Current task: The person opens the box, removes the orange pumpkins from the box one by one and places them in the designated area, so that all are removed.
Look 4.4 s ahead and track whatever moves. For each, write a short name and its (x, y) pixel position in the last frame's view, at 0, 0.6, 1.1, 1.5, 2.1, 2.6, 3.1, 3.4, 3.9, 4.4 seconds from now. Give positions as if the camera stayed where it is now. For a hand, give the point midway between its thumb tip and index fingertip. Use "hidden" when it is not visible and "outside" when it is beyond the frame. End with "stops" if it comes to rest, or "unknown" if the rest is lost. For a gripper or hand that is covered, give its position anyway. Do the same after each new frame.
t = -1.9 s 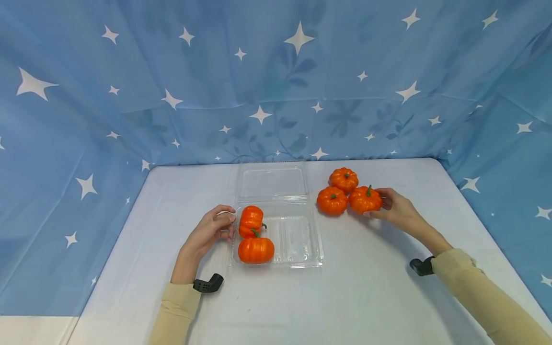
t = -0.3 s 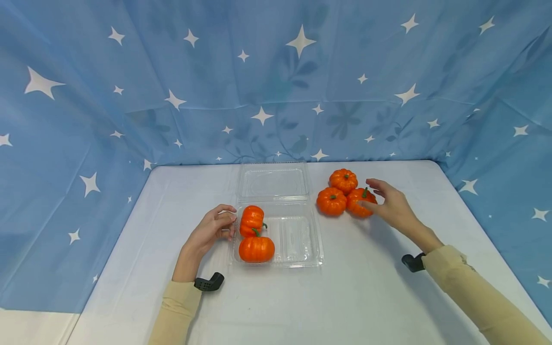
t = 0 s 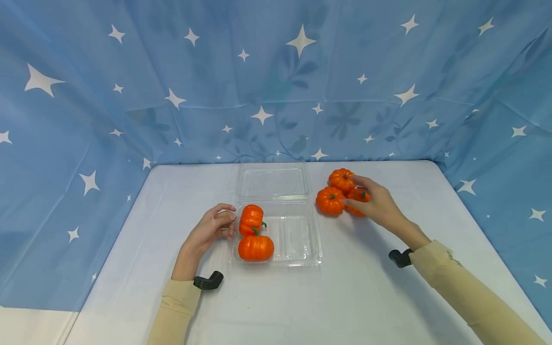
right hand: (352, 190) (315, 194) (297, 198) (282, 202) (267, 210) (258, 216) (257, 218) (255, 219) (251, 217) (251, 217)

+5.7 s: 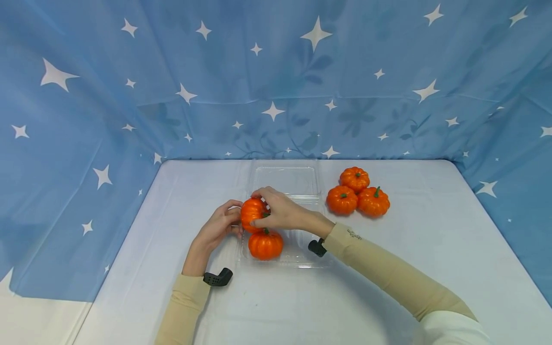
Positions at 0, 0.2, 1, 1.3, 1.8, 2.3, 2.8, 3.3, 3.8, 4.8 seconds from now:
small orange pumpkin: (254, 215) (253, 214) (255, 208) (261, 207) (272, 206) (289, 208) (311, 211) (332, 213) (355, 215) (365, 226)
right hand: (254, 211) (253, 213) (257, 206) (262, 206) (273, 204) (291, 207) (314, 210) (335, 211) (360, 213) (372, 224)

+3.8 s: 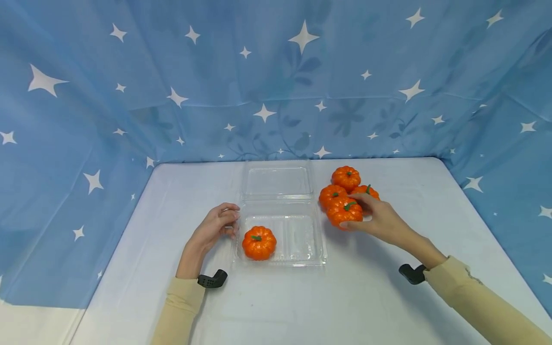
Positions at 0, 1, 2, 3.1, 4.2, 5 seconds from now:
small orange pumpkin: (345, 213) (356, 223) stops
right hand: (351, 211) (364, 222) (366, 221) (321, 215) (277, 223) (266, 232)

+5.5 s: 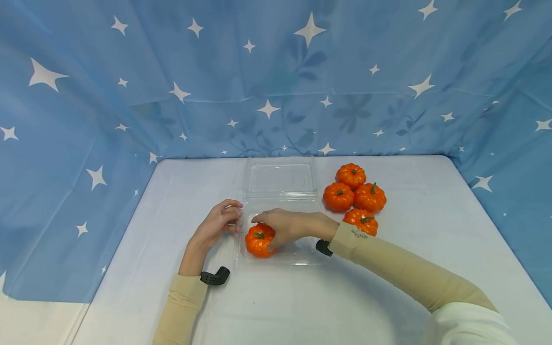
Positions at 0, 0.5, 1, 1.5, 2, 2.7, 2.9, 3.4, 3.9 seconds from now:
small orange pumpkin: (260, 241) (260, 241) (263, 233) (281, 228) (298, 221) (326, 206) (335, 204) (369, 204) (397, 211)
right hand: (264, 239) (265, 242) (267, 233) (286, 227) (302, 220) (332, 207) (342, 204) (375, 205) (400, 212)

